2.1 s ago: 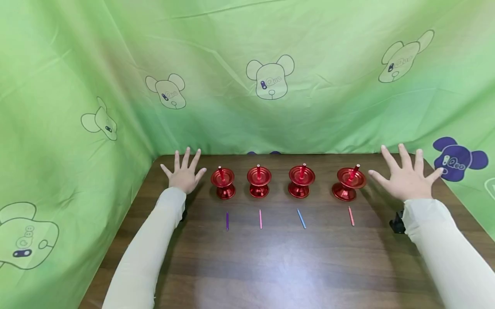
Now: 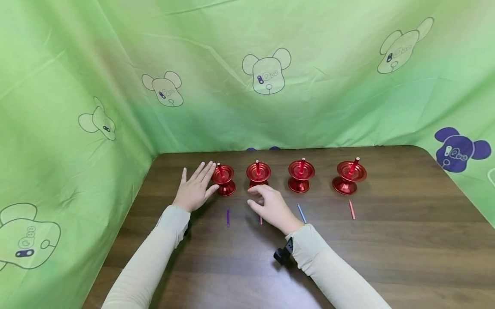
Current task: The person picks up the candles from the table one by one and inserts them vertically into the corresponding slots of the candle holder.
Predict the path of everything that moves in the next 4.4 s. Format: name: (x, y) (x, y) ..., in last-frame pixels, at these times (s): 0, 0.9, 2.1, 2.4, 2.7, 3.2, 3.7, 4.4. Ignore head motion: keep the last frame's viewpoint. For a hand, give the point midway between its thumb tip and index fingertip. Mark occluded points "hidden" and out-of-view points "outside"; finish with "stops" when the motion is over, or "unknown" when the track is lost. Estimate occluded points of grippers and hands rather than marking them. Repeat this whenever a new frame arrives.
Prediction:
purple candle: (228, 217) (228, 217) hidden hidden hidden hidden (236, 209) (236, 194)
right hand: (261, 196) (243, 212) (243, 214) (243, 215) (242, 216) (243, 208) (245, 200) (247, 186)

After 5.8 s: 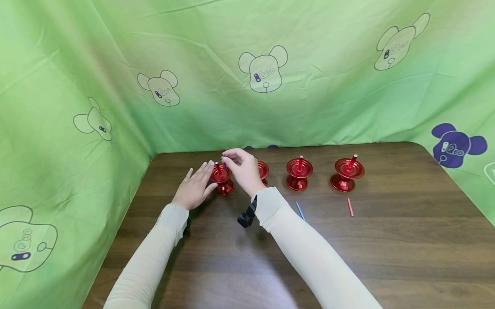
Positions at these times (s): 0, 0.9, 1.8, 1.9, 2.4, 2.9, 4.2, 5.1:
purple candle: (224, 162) (216, 157) stops
right hand: (235, 156) (228, 150) (226, 153) (225, 153) (224, 153) (224, 154) (234, 152) (260, 158)

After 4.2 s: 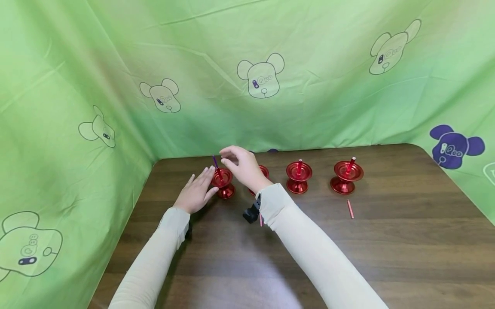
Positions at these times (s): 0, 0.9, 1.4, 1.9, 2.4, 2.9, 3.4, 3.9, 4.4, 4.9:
right hand: (234, 155) (259, 162) (271, 176) (276, 190) (274, 203) (274, 210) (278, 211) (279, 209) (282, 200) (283, 189)

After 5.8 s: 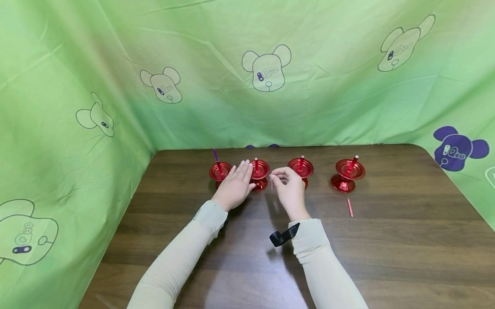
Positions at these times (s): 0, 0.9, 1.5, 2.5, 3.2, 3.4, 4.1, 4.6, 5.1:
pink candle: (272, 183) (271, 172) (265, 161) (257, 153) stops
right hand: (284, 174) (285, 163) (279, 152) (272, 145) (268, 146) (267, 147) (267, 149) (270, 147) (286, 148)

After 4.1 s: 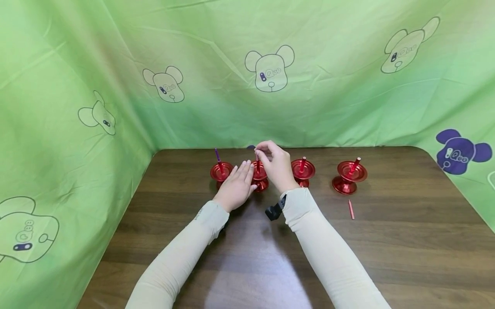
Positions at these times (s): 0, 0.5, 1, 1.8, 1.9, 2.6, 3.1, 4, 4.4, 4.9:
blue candle: hidden hidden hidden (301, 212) (301, 212) (301, 212) (303, 213) (304, 207) (303, 206) (305, 201)
right hand: (269, 150) (272, 147) (288, 148) (314, 171) (315, 176) (316, 199) (314, 208) (320, 210) (318, 209) (320, 203)

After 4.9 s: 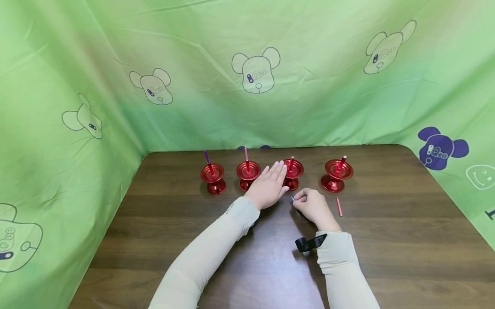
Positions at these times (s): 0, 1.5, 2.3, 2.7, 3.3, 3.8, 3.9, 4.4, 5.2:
blue candle: (293, 200) (303, 176) (300, 158) (297, 152) (293, 153) stops
right hand: (309, 201) (316, 172) (316, 152) (313, 147) (309, 146) (307, 146) (306, 146) (306, 147) (310, 143)

